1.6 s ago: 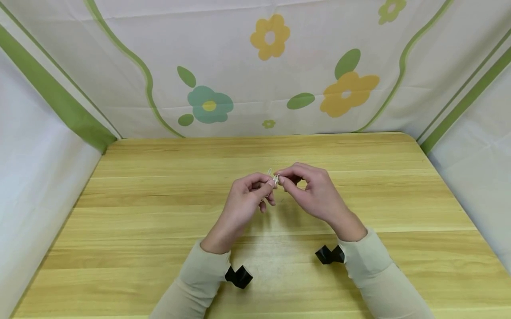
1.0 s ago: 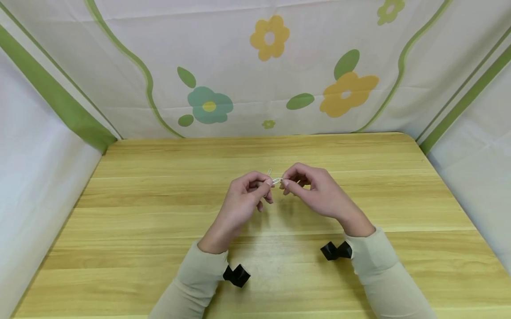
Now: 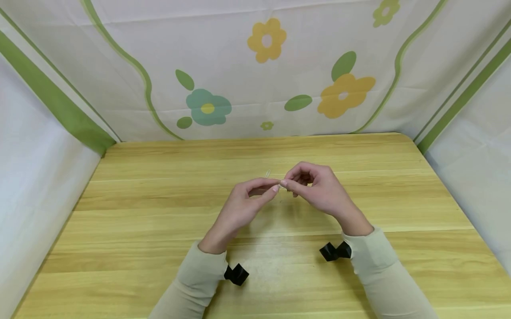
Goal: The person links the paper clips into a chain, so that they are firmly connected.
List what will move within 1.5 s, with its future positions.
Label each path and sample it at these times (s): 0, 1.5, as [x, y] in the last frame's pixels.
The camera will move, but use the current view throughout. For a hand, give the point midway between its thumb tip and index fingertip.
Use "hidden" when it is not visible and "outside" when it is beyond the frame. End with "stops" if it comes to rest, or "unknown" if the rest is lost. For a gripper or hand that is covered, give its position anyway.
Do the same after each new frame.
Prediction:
paper clip chain: [279, 186] [249, 182]
left hand: [281, 186] [251, 172]

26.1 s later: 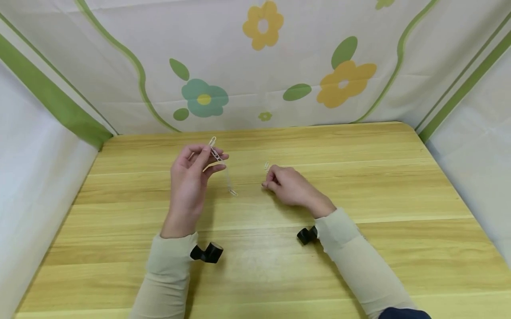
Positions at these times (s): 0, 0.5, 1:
paper clip chain: [221, 164] [249, 181] [262, 187]
white paper clip: [263, 186] [273, 180] [277, 172]
left hand: [210, 148] [251, 167] [265, 177]
right hand: [265, 186] [275, 178] [279, 171]

